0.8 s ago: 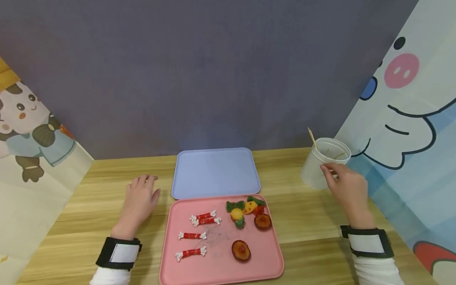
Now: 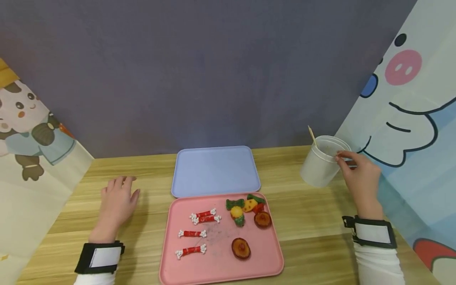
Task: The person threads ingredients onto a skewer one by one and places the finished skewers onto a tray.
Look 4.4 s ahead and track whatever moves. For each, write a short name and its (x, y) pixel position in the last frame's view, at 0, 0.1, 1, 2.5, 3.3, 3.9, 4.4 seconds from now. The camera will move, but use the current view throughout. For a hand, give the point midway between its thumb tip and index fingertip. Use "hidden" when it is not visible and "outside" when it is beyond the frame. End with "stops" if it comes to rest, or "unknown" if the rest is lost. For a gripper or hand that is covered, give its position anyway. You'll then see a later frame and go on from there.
wooden skewer: (341, 157) (340, 156) (340, 157) (386, 154) (332, 156) (284, 168) (262, 171)
left hand: (136, 186) (136, 186) (138, 186) (174, 171) (193, 169) (220, 170) (244, 179)
right hand: (343, 155) (341, 155) (344, 155) (429, 145) (359, 148) (305, 157) (280, 162)

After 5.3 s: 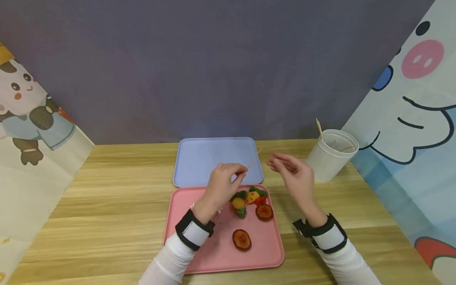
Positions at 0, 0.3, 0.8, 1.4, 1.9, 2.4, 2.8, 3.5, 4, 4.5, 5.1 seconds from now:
wooden skewer: (252, 161) (247, 169) (243, 163) (247, 165) (257, 162) (273, 167) (280, 166) (284, 164) (285, 164) (280, 162) (267, 163)
brown toy mushroom cap: (264, 212) (264, 212) (264, 212) (264, 212) (264, 212) (264, 212) (264, 212) (268, 214) (268, 214) (260, 203) (244, 190)
left hand: (249, 174) (252, 173) (255, 175) (260, 177) (266, 192) (270, 212) (269, 216) (269, 216) (270, 216) (264, 208) (249, 193)
right hand: (277, 159) (278, 171) (272, 189) (272, 191) (286, 186) (302, 188) (309, 187) (314, 186) (314, 186) (310, 184) (297, 182)

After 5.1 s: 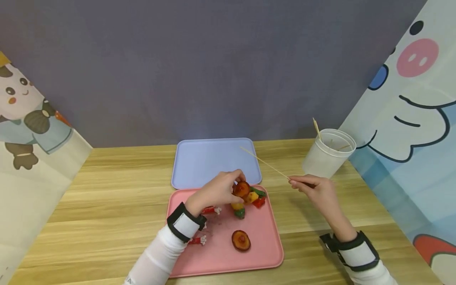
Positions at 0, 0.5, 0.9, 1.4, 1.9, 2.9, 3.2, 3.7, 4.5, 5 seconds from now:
wooden skewer: (265, 163) (257, 163) (250, 165) (245, 172) (245, 171) (245, 169) (240, 170) (237, 169) (228, 165) (230, 166)
brown toy mushroom cap: (242, 190) (226, 178) (216, 169) (208, 161) (212, 163) (218, 161) (226, 165) (230, 167) (241, 174) (244, 177)
left hand: (247, 193) (232, 181) (222, 172) (213, 162) (217, 163) (221, 161) (230, 165) (234, 167) (246, 176) (249, 177)
right hand: (295, 181) (288, 180) (282, 179) (278, 183) (278, 183) (277, 183) (271, 186) (268, 185) (257, 185) (257, 186)

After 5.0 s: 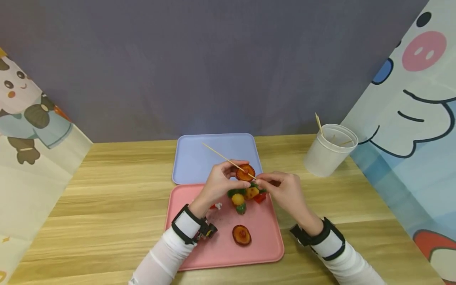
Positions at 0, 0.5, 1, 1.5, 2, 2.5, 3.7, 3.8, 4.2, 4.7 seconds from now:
wooden skewer: (231, 162) (231, 161) (234, 161) (241, 160) (256, 165) (272, 165) stops
brown toy mushroom cap: (245, 173) (246, 171) (248, 171) (257, 173) (272, 177) (285, 177) stops
red toy pepper piece: (260, 198) (260, 198) (260, 198) (260, 198) (260, 198) (260, 198) (260, 198) (262, 200) (267, 205) (267, 205)
left hand: (250, 173) (251, 172) (252, 172) (253, 180) (254, 187) (258, 195) (263, 195) (262, 196) stops
right hand: (259, 182) (260, 180) (262, 180) (271, 179) (286, 184) (299, 185) stops

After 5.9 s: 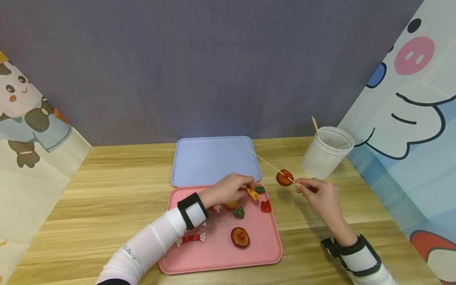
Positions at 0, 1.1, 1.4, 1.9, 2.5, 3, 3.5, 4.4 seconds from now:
wooden skewer: (271, 166) (269, 167) (269, 169) (263, 174) (258, 177) (257, 177) stops
brown toy mushroom cap: (284, 177) (283, 179) (282, 179) (277, 184) (274, 187) stops
yellow toy cheese wedge: (252, 194) (237, 169) (234, 168) (222, 162) (221, 159) (223, 158) (223, 160) (223, 164)
left hand: (253, 193) (241, 167) (238, 166) (228, 162) (224, 158) (226, 157) (226, 158) (227, 164)
right hand: (299, 185) (298, 186) (297, 187) (292, 190) (290, 193) stops

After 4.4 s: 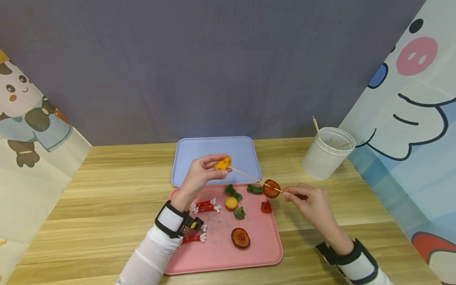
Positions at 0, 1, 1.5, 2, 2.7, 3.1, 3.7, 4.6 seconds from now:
wooden skewer: (255, 180) (253, 178) (252, 180) (251, 178) (244, 175) (240, 175) (235, 174) (235, 172)
brown toy mushroom cap: (271, 188) (269, 188) (268, 189) (268, 186) (260, 184) (256, 184) (252, 182) (253, 182)
yellow toy cheese wedge: (224, 164) (222, 165) (224, 169) (224, 168) (229, 171) (233, 174) (237, 176) (239, 176)
left hand: (228, 164) (222, 165) (223, 170) (224, 169) (231, 172) (236, 175) (239, 177) (241, 177)
right hand: (287, 195) (285, 194) (285, 195) (284, 193) (275, 189) (271, 190) (267, 189) (267, 188)

